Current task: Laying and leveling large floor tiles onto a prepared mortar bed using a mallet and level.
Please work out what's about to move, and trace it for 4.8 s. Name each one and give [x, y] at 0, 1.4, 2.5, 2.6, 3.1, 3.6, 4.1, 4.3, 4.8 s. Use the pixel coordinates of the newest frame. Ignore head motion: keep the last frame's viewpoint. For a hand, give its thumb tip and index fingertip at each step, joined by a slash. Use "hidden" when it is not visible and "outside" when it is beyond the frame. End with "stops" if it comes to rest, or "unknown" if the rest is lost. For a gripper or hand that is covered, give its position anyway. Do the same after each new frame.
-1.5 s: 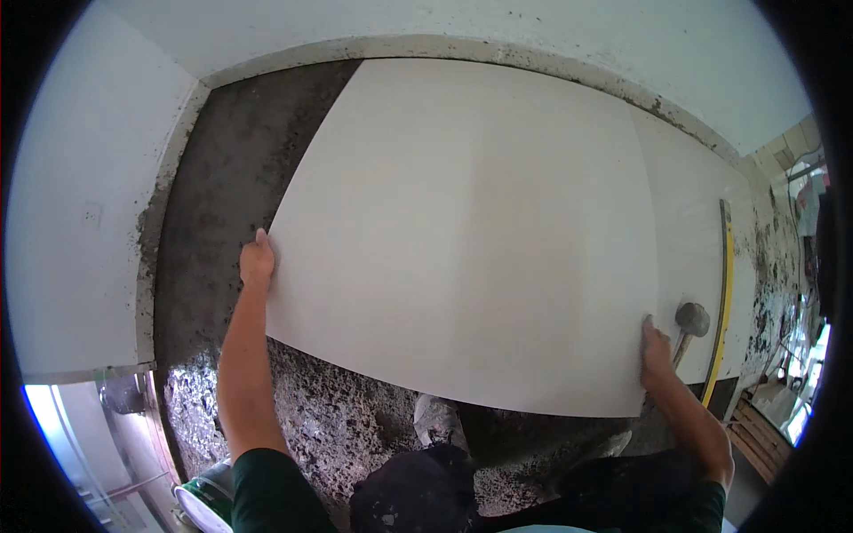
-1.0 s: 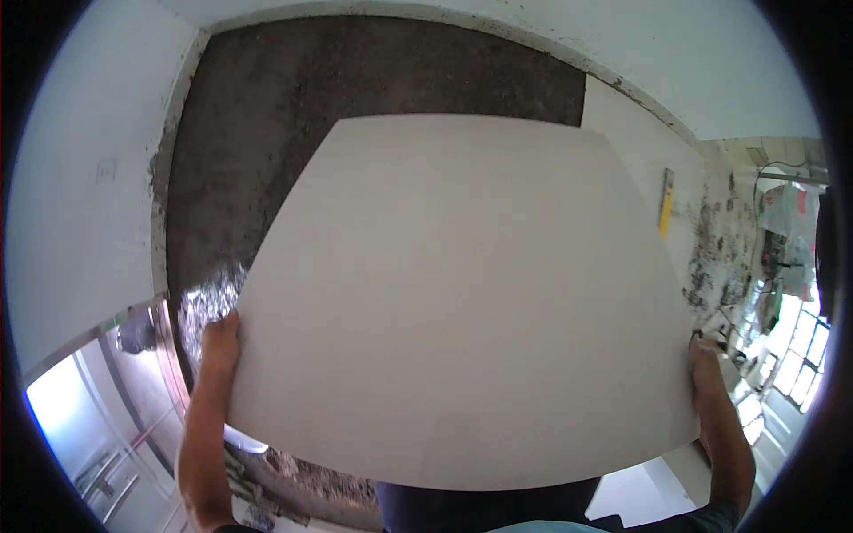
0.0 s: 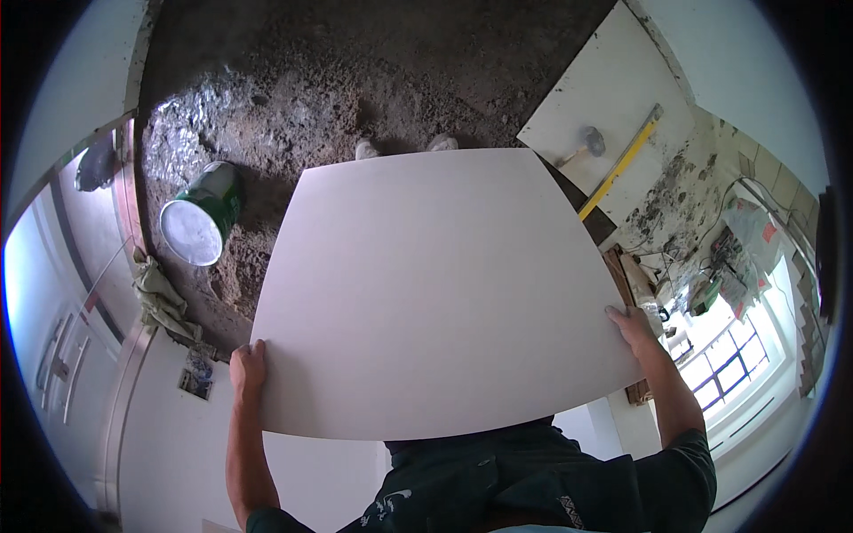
large white floor tile with grid-patterned back: [437, 286] [303, 98] [211, 225] [207, 226] [181, 200] [218, 215] [209, 218] stops
left hand: [260, 342]/[254, 355] [133, 240]/[144, 227] [203, 305]/[217, 303] [204, 309]/[217, 305] [204, 275]/[187, 294] [209, 245]/[174, 249] [265, 323]/[269, 319] [291, 280]/[304, 286] [400, 101]/[389, 108]
right hand: [608, 308]/[611, 312] [730, 34]/[697, 13] [174, 92]/[199, 72] [171, 98]/[195, 78] [175, 121]/[200, 100] [309, 127]/[322, 112] [469, 234]/[477, 228] [489, 229]/[486, 232] [442, 250]/[436, 259]

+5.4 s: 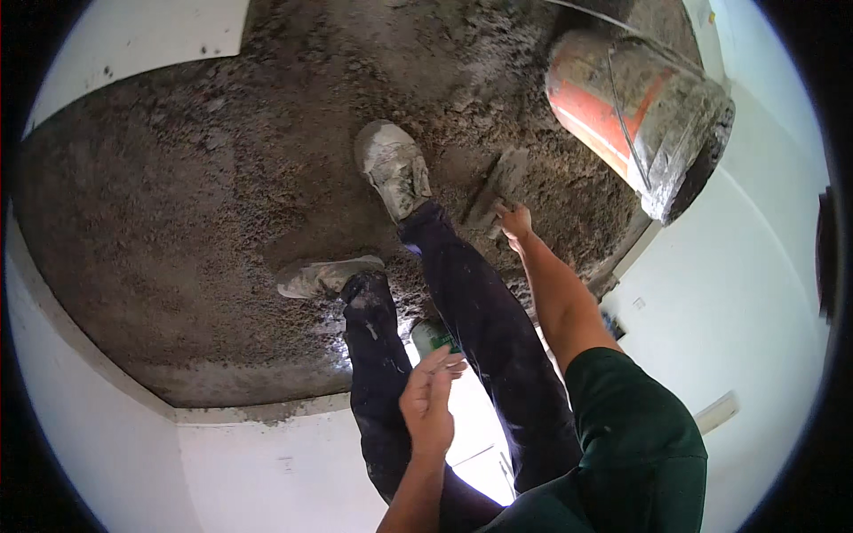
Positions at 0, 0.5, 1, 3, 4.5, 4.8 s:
rectangular steel trowel: [496, 191] [497, 172] [474, 174] [262, 207] [154, 315] [283, 261]
left hand: [434, 374]/[435, 353] [376, 459]/[359, 446] [396, 441]/[376, 429] [300, 457]/[297, 457] [326, 471]/[321, 458] [329, 469]/[319, 460]
right hand: [493, 207]/[501, 201] [483, 180]/[493, 185] [447, 181]/[471, 160] [228, 309]/[226, 289] [174, 362]/[172, 346] [270, 344]/[267, 338]

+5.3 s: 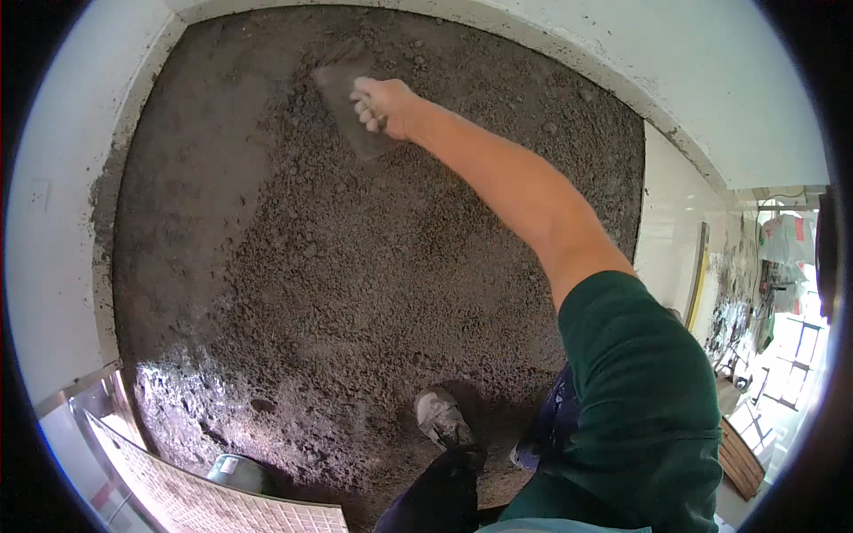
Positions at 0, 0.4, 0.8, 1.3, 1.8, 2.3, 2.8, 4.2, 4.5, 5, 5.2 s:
rectangular steel trowel: [356, 107] [378, 351] [303, 371] [481, 271] [545, 195] [555, 204] [551, 320] [583, 382] [589, 380] [580, 435] [576, 437]
left hand: outside outside outside outside outside outside [505, 519]/[470, 506] [496, 485]/[475, 465] [502, 477]/[484, 457] [527, 450]/[518, 429] [519, 440]/[516, 419]
right hand: [351, 104]/[348, 120] [368, 364]/[386, 366] [293, 377]/[309, 379] [489, 293]/[487, 300] [546, 205]/[547, 210] [555, 224]/[552, 208] [546, 349]/[548, 348] [580, 404]/[577, 406] [588, 397]/[583, 402] [581, 429]/[595, 428] [606, 307]/[631, 298]

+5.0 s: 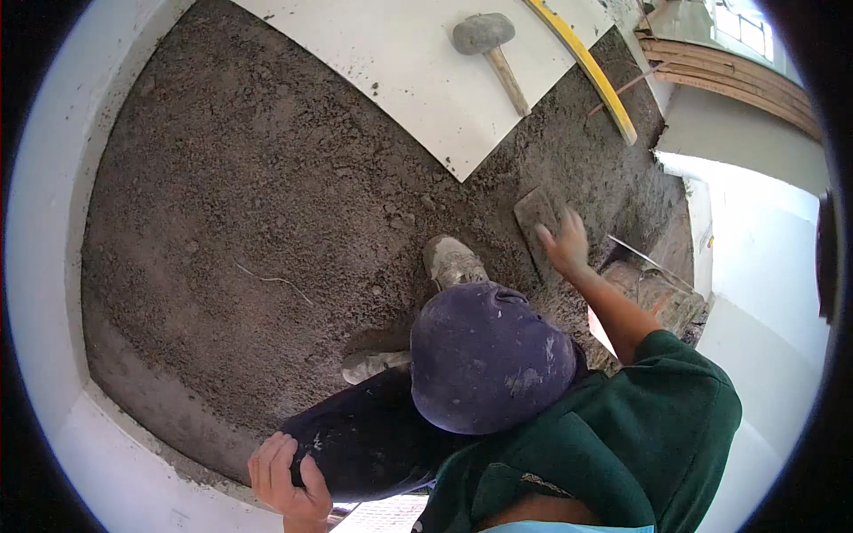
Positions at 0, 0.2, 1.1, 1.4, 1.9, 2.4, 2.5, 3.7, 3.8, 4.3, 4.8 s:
rectangular steel trowel: [544, 233] [544, 237] [545, 252] [549, 238] [319, 63] [231, 19] [227, 13] [478, 185] [503, 228] [564, 313] [662, 376]
left hand: [302, 455]/[287, 441] [300, 445]/[287, 429] [463, 509]/[441, 495] [480, 515]/[462, 497] [384, 503]/[354, 484] [315, 502]/[291, 490] [316, 499]/[291, 489] [430, 504]/[402, 489] [451, 511]/[427, 495] [491, 526]/[463, 492] outside/[419, 509]
right hand: [536, 228]/[557, 206] [382, 127]/[401, 79] [551, 287]/[562, 280] [554, 266]/[562, 256] [329, 66]/[354, 60] [212, 12]/[237, 12] [216, 2]/[240, 3] [481, 170]/[507, 185] [516, 210]/[537, 221] [575, 317]/[577, 324] [662, 394]/[647, 393]

